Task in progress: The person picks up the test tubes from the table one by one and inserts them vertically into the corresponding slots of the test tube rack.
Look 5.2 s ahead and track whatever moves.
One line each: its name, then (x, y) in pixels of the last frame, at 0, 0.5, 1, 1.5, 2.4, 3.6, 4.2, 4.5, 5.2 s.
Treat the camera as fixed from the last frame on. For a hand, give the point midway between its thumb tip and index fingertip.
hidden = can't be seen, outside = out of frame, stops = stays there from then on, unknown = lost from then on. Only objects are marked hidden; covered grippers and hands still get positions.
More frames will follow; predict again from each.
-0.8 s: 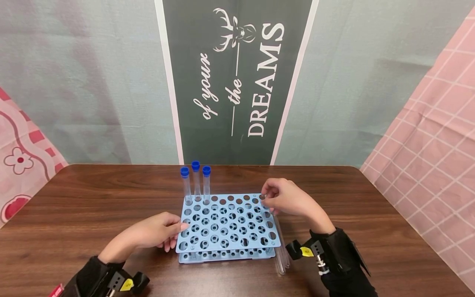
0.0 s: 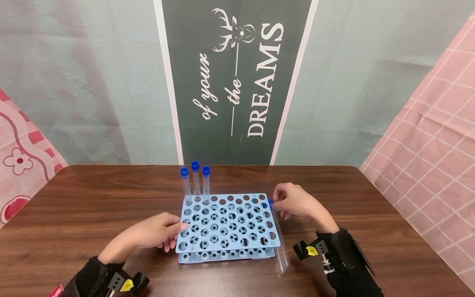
right hand: (280, 206) (280, 208) (280, 210) (278, 212) (279, 219) (280, 221) (281, 220) (281, 219) (283, 212)

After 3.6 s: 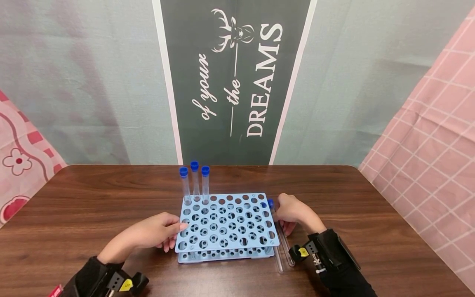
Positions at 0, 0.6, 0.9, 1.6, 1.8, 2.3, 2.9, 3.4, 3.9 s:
clear test tube with blue cap: (281, 233) (282, 232) (283, 231) (283, 227) (283, 225) (282, 222) (282, 220) (282, 217) (282, 215)
right hand: (280, 221) (280, 220) (281, 219) (282, 212) (282, 211) (282, 208) (283, 205) stops

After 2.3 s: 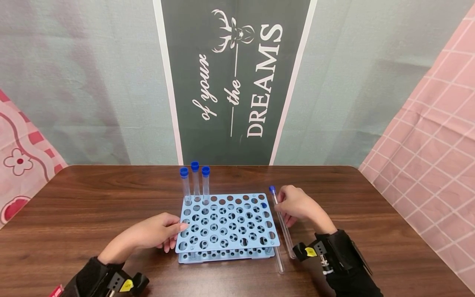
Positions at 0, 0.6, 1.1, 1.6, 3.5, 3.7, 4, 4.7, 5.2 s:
clear test tube with blue cap: (283, 223) (282, 220) (282, 217) (283, 216) (283, 208) (283, 207) (283, 206) (283, 203) (282, 199)
right hand: (282, 208) (283, 205) (283, 203) (283, 202) (287, 200) (287, 200) (287, 199) (289, 196) (288, 192)

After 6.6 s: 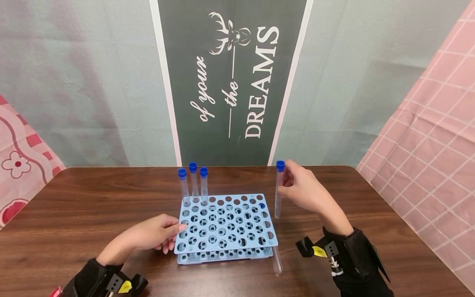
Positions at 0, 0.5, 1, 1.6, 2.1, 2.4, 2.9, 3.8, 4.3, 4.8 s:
clear test tube with blue cap: (279, 190) (275, 183) (267, 178) (256, 176) (247, 177) (241, 177) (233, 177) (220, 175) (215, 174) (214, 176)
right hand: (287, 185) (283, 177) (274, 172) (263, 171) (252, 171) (247, 170) (237, 171) (224, 169) (219, 168) (217, 170)

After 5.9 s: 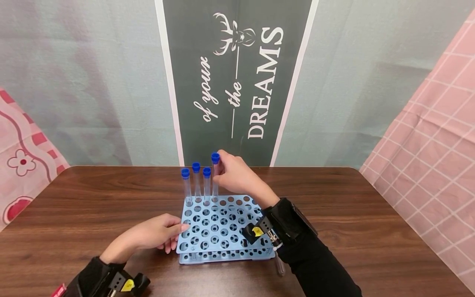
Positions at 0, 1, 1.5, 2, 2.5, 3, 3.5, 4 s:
right hand: (219, 174) (218, 180) (218, 182) (218, 181) (217, 179) (219, 181) (221, 185) (225, 190)

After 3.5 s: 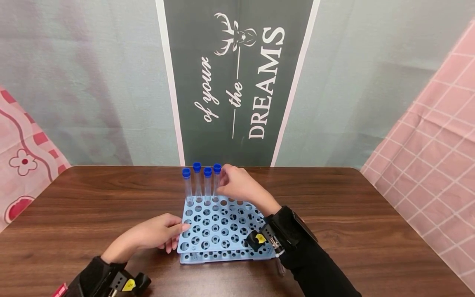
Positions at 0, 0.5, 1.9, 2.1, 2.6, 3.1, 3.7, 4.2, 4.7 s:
right hand: (222, 186) (227, 191) (238, 203) (242, 204) (252, 206) (259, 208) (270, 202) (277, 201) (278, 204)

